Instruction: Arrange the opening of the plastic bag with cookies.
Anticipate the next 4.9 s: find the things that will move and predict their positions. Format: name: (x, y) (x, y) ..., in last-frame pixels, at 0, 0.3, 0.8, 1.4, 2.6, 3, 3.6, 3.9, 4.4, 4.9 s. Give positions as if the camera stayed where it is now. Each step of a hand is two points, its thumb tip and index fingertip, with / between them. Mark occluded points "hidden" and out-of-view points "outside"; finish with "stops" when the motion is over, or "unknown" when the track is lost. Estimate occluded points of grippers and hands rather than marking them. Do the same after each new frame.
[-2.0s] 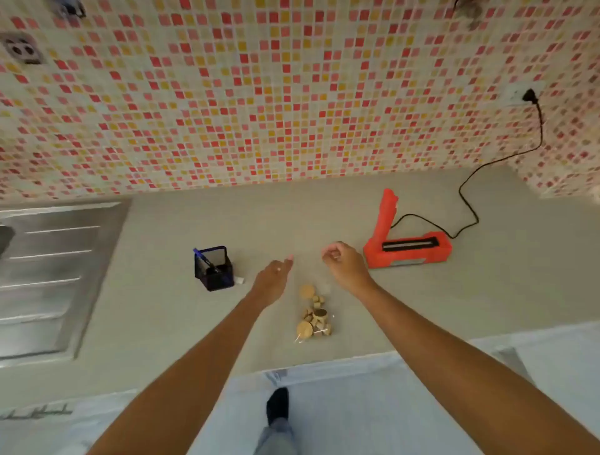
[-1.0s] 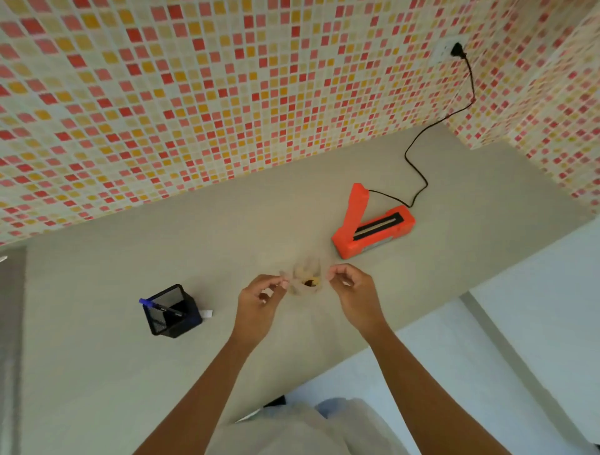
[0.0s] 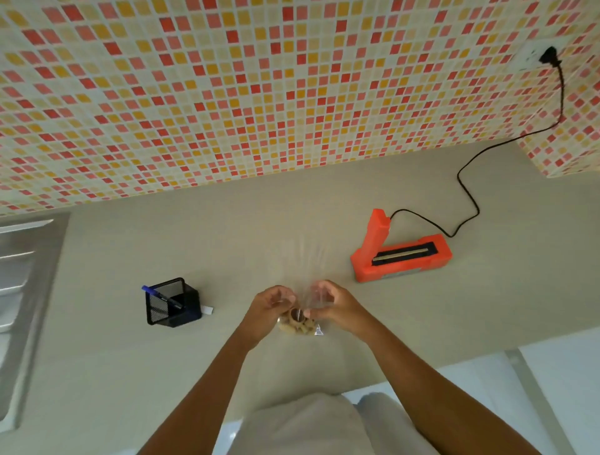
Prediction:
left hand: (293, 302)/(293, 303) (300, 306)/(295, 296) (297, 309)/(286, 312) (291, 314)/(270, 317) (287, 314)/(274, 275) (289, 314)/(274, 270) stops
right hand: (304, 315)/(309, 292) (305, 308)/(307, 303) (307, 308)/(309, 305) (304, 322)/(314, 321) (309, 297)/(302, 292) (307, 274)/(297, 269) (299, 273)/(287, 272) (306, 251)/(296, 241) (303, 299)/(289, 300) (307, 267)/(295, 269)

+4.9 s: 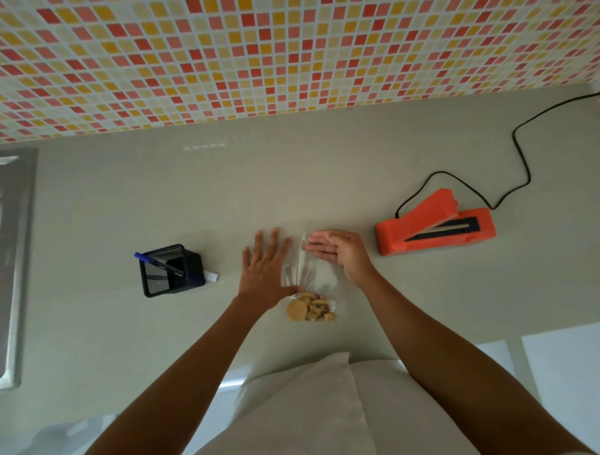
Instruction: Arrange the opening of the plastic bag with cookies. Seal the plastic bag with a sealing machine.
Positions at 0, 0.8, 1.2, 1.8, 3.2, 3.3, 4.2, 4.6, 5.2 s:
clear plastic bag of cookies: (310, 284) (310, 286) (310, 283) (313, 283) (328, 306) (339, 308) (460, 298) (462, 295) (454, 292)
left hand: (303, 287)/(286, 235) (303, 288)/(269, 230) (302, 288)/(288, 243) (302, 286)/(288, 243) (320, 270)/(327, 270) (332, 277)/(339, 276) (455, 271)/(455, 279) (453, 253)/(453, 258) (439, 247)/(442, 251)
right hand: (327, 236)/(312, 237) (302, 250)/(288, 258) (311, 208)/(297, 217) (333, 254)/(339, 242) (342, 276)/(348, 272) (357, 283)/(362, 279) (488, 273)/(485, 271) (484, 255)/(480, 264) (470, 248)/(465, 257)

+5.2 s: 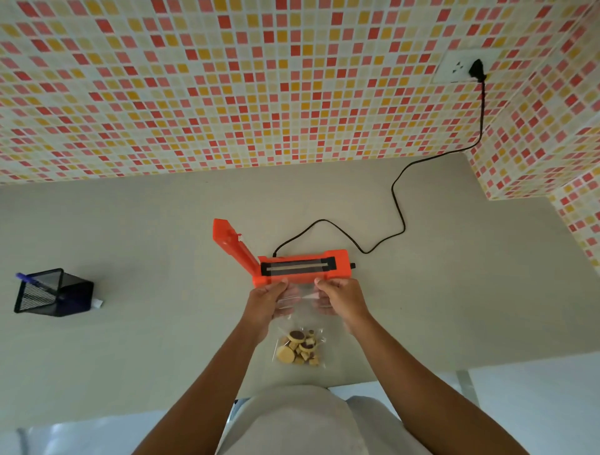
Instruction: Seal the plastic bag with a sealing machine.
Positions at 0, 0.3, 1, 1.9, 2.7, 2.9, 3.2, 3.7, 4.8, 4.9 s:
right hand: (317, 283)/(316, 292) (318, 281)/(318, 293) (318, 277)/(318, 293) (218, 225)/(228, 229) (315, 229)/(324, 230) (324, 232)/(333, 234) (332, 241)/(342, 246) (335, 253)/(345, 256) (337, 252)/(348, 266) (336, 252)/(348, 267)

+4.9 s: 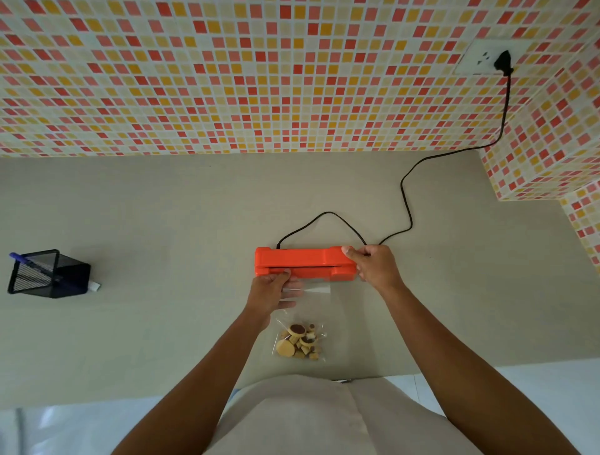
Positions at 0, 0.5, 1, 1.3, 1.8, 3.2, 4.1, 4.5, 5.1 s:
clear plastic bag of cookies: (301, 317) (301, 318) (300, 319) (299, 319) (299, 319) (308, 300) (291, 293) (213, 320) (123, 310)
orange heat sealing machine: (305, 263) (304, 260) (295, 260) (284, 260) (297, 259) stops
left hand: (287, 271)/(295, 279) (288, 272)/(294, 279) (287, 271)/(294, 278) (287, 272)/(295, 279) (288, 271)/(295, 280) (284, 267)/(294, 271) (277, 272)/(287, 275) (196, 293)/(207, 291) (106, 270)/(116, 269)
right hand: (343, 248)/(354, 263) (342, 239)/(356, 259) (263, 213)/(289, 223) (214, 210)/(250, 217) (270, 214)/(275, 234) (320, 273)/(317, 268) (308, 296)/(307, 292) (236, 315)/(235, 314) (158, 295)/(151, 299)

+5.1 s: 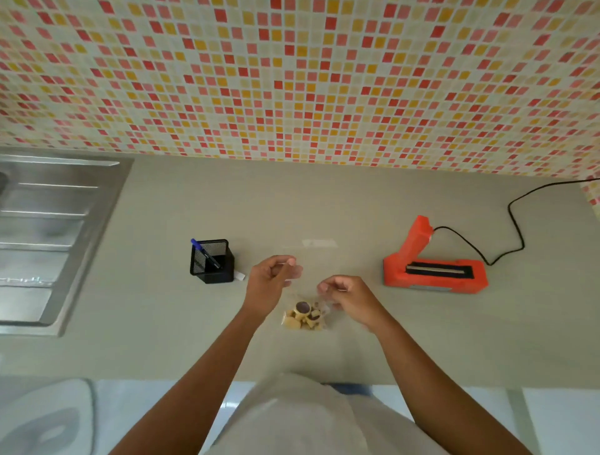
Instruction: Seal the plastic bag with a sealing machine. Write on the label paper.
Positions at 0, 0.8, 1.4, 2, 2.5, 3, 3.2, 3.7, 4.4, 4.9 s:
clear plastic bag of cookies: (307, 298) (313, 283) (313, 288) (304, 289) stops
blue and black marker pen: (206, 254) (206, 254) (206, 254) (206, 254) (201, 241) (242, 222) (283, 230) (271, 252) (255, 265) (255, 264)
small clear and blue pen cap: hidden hidden hidden hidden hidden (206, 232) (198, 247) (181, 278) (185, 287) (190, 286)
left hand: (292, 261)/(296, 261) (299, 264)/(297, 264) (295, 267)/(294, 269) (199, 245)/(192, 237) (177, 222)/(178, 225) (201, 234)/(202, 236) (207, 240)/(204, 252) (175, 280)/(180, 278) (185, 286)/(182, 280) (219, 297)/(220, 297)
right hand: (323, 288)/(318, 292) (328, 270)/(330, 274) (331, 269)/(340, 257) (257, 261)/(255, 260) (210, 248)/(210, 263) (217, 217)/(214, 225) (265, 222)/(257, 228) (255, 260)/(248, 261) (239, 274)/(241, 279) (239, 275)/(241, 281)

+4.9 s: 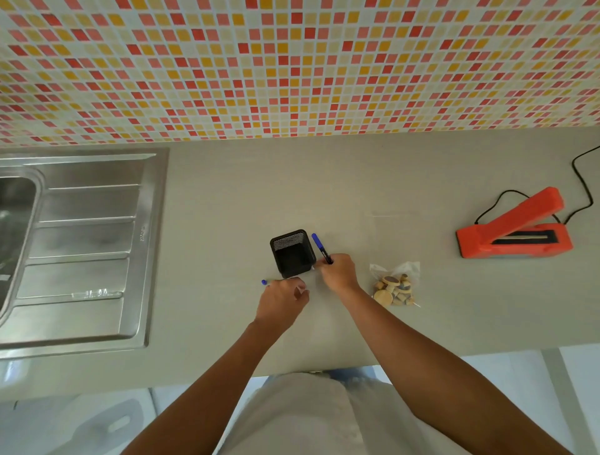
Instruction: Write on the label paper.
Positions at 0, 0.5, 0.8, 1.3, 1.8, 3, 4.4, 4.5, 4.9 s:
blue and black marker pen: (322, 250) (322, 250) (330, 245) (360, 257) (345, 247) (324, 262) stops
left hand: (306, 290)/(305, 290) (306, 284)/(307, 273) (318, 274)/(313, 269) (313, 265)/(311, 269) (313, 271)/(314, 276) (297, 278)/(298, 284) stops
right hand: (316, 264)/(317, 270) (315, 264)/(324, 273) (325, 253)/(328, 266) (344, 236)/(344, 252) (327, 239)/(323, 260) (309, 257)/(317, 278) (314, 260)/(319, 280) stops

